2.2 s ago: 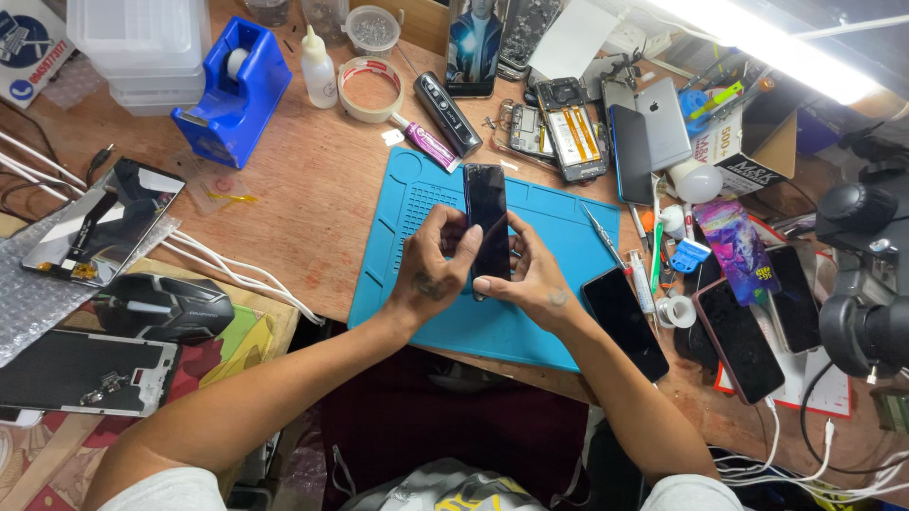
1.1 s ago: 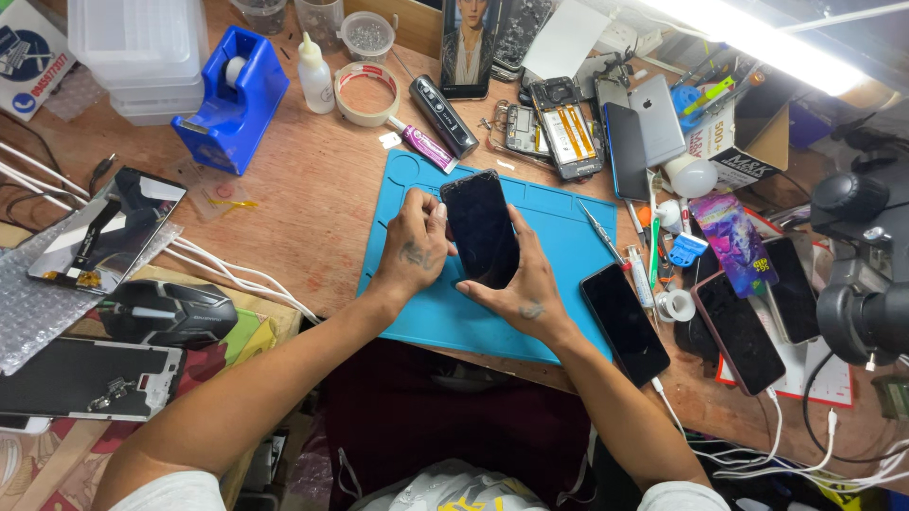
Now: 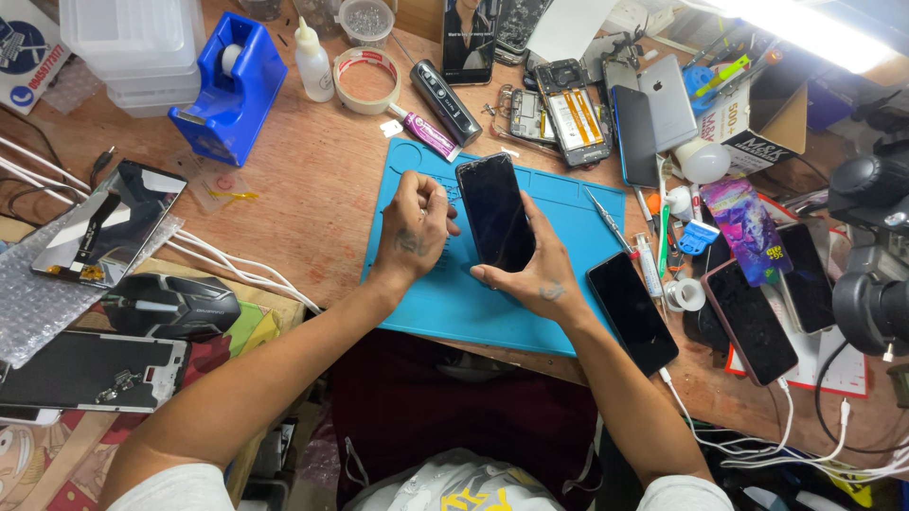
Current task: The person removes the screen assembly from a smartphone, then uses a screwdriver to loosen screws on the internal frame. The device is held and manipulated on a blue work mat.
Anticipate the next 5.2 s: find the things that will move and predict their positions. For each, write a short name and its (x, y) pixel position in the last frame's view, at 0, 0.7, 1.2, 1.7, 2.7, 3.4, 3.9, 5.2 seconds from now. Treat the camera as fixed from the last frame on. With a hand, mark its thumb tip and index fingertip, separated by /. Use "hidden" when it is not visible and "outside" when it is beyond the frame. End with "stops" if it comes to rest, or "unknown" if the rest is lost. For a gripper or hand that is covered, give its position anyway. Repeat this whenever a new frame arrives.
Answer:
black smartphone with dark blue frame: (496, 216) (518, 204) (524, 205) (508, 211) (455, 200) (450, 213) (449, 214) (444, 208)
left hand: (444, 182)/(439, 198) (406, 172)/(410, 178) (386, 185)/(375, 189) (486, 220)/(476, 221) (472, 199)/(410, 160) (480, 212)/(424, 182) stops
right hand: (472, 276)/(522, 192) (490, 259)/(547, 185) (494, 259)/(552, 184) (498, 260)/(513, 189) (469, 262)/(485, 237) (486, 265)/(477, 243) (483, 266)/(476, 247) (479, 253)/(476, 243)

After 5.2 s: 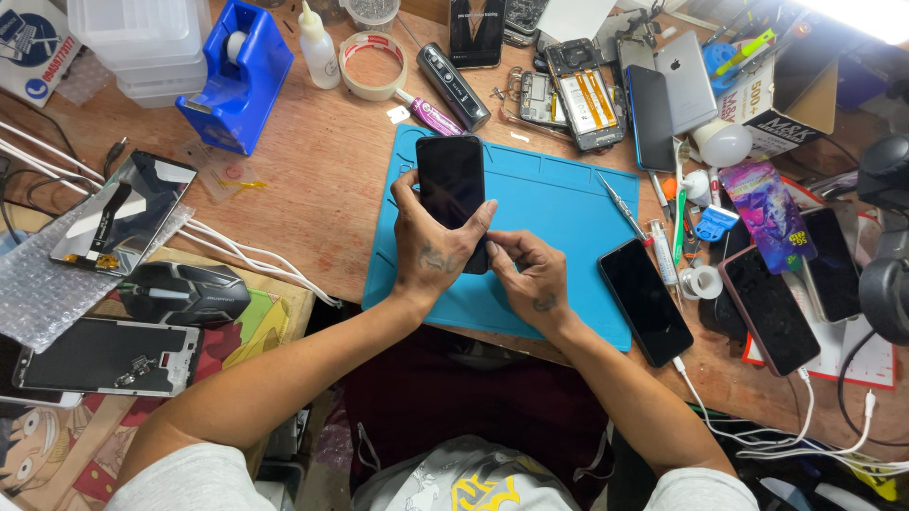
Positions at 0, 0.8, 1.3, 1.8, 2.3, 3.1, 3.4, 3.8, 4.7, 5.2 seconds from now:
black smartphone with dark blue frame: (453, 200) (462, 211) (469, 222) (474, 227) (482, 238) (486, 246) (488, 245) (490, 237) stops
left hand: (492, 204)/(428, 174) (489, 212)/(439, 183) (497, 221)/(451, 190) (500, 229)/(457, 192) (509, 242)/(466, 201) (518, 262)/(465, 203) (520, 265)/(469, 202) (516, 265)/(472, 194) (499, 267)/(482, 191) (494, 268)/(486, 194)
right hand: (490, 246)/(486, 235) (496, 242)/(505, 220) (501, 235)/(501, 218) (505, 233)/(517, 199) (517, 226)/(526, 194) (527, 222)/(530, 198) (533, 218)/(533, 199) (546, 209)/(535, 197) (546, 219)/(534, 212) (544, 221)/(547, 211)

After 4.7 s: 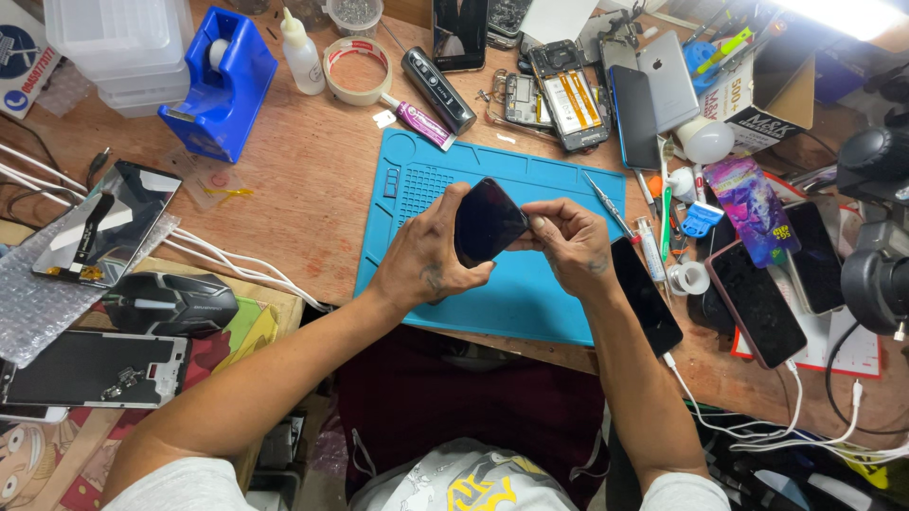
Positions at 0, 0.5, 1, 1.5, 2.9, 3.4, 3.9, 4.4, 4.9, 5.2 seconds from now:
left hand: (489, 266)/(471, 192) (485, 268)/(474, 194) (481, 273)/(475, 202) (477, 274)/(475, 197) (502, 262)/(469, 190) (516, 257)/(475, 197) (516, 267)/(470, 206) (494, 273)/(478, 199) (487, 277)/(480, 201) (486, 278)/(483, 200)
right hand: (535, 218)/(523, 211) (534, 219)/(536, 209) (531, 221)/(544, 211) (529, 222)/(547, 214) (538, 222)/(528, 195) (526, 220)/(526, 189) (533, 213)/(525, 202) (536, 223)/(533, 214) (529, 223)/(526, 210) (526, 223)/(525, 210)

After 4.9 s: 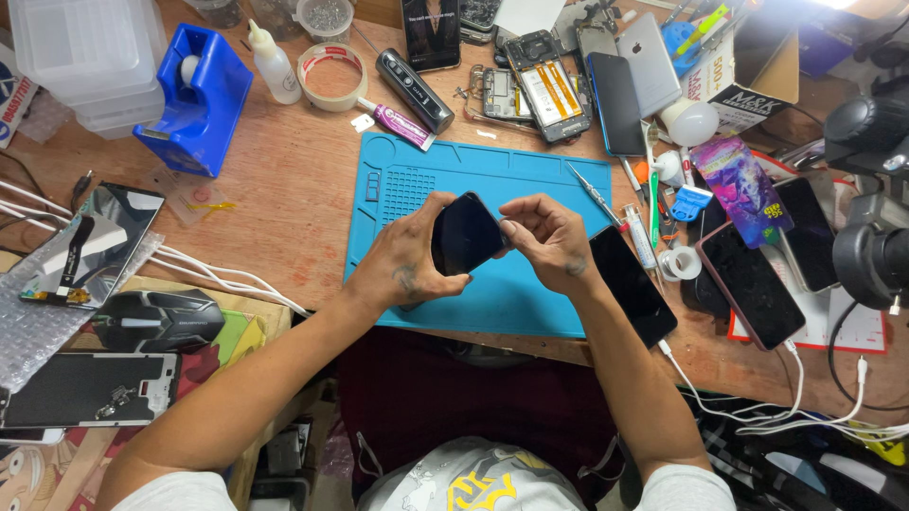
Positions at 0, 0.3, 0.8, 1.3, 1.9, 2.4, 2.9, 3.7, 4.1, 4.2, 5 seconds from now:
black smartphone with dark blue frame: (459, 243) (457, 243) (460, 252) (461, 257) (463, 270) (456, 281) (453, 290) (455, 299) (443, 263) (448, 254) (442, 170)
left hand: (466, 281)/(455, 205) (464, 283)/(457, 205) (463, 294)/(462, 219) (462, 298)/(465, 221) (458, 308)/(469, 232) (447, 314)/(474, 242) (443, 329)/(482, 253) (442, 338)/(489, 263) (424, 280)/(480, 232) (422, 273)/(476, 217) (471, 166)/(404, 167)
right hand: (505, 225)/(502, 212) (504, 225)/(502, 212) (500, 229)/(489, 209) (501, 228)/(486, 207) (501, 229)/(490, 223) (501, 244)/(490, 240) (504, 253)/(497, 249) (505, 268)/(508, 253) (510, 256)/(492, 232) (517, 251)/(499, 224) (497, 223)/(507, 214)

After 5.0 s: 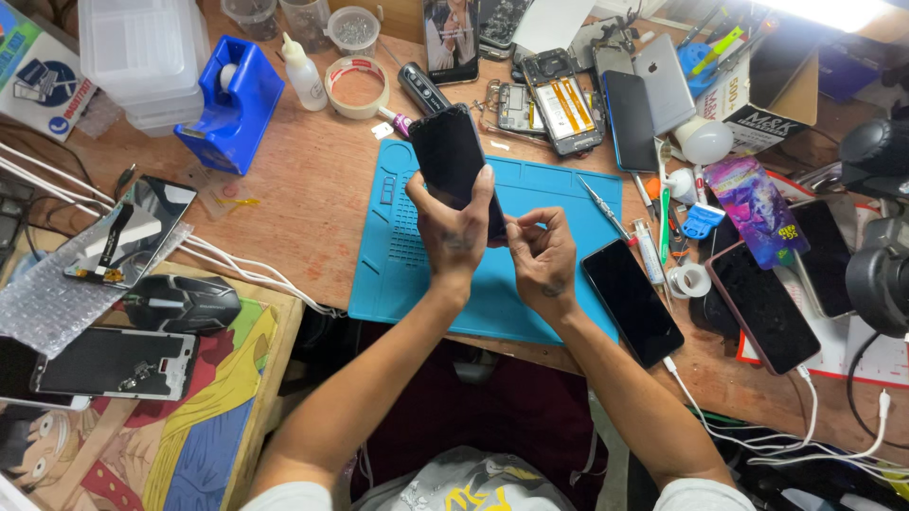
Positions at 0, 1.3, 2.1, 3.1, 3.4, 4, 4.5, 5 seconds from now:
black smartphone with dark blue frame: (459, 176) (455, 188) (462, 192) (471, 196) (474, 199) (475, 200) (483, 203) (485, 206)
left hand: (486, 173)/(424, 172) (466, 181)/(436, 178) (479, 186)/(447, 182) (491, 192)/(460, 184) (494, 192)/(461, 185) (496, 194)/(463, 185) (505, 199)/(468, 185) (507, 202)/(472, 189)
right hand: (510, 230)/(520, 221) (497, 230)/(511, 220) (499, 226)/(514, 224) (504, 219)/(522, 206) (506, 217)/(525, 207) (508, 211)/(518, 204) (514, 207)/(531, 203) (516, 202)/(536, 199)

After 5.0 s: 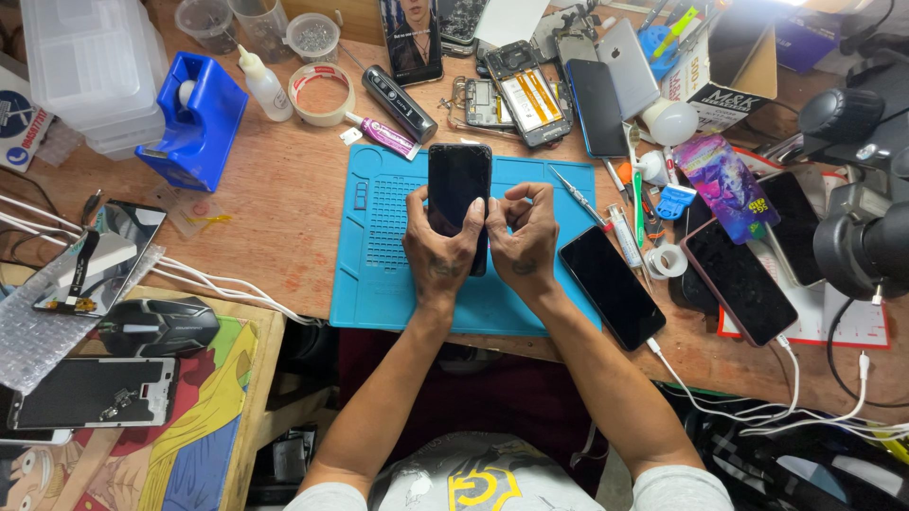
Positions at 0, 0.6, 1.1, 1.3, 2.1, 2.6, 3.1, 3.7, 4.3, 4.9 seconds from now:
left hand: (479, 202)/(445, 191) (482, 201)/(447, 189) (484, 205)/(449, 192) (480, 204)/(446, 189) (475, 272)/(456, 204) (467, 288)/(449, 214) (462, 294)/(437, 219) (459, 292)/(432, 223) (461, 288)/(434, 217) (449, 243)/(440, 207)
right hand: (490, 201)/(509, 197) (492, 200)/(497, 176) (495, 198)/(505, 179) (496, 198)/(503, 182) (471, 236)/(485, 183) (459, 259)/(462, 197) (452, 276)/(458, 198) (450, 276)/(469, 195) (453, 272)/(472, 198) (457, 270)/(471, 198)

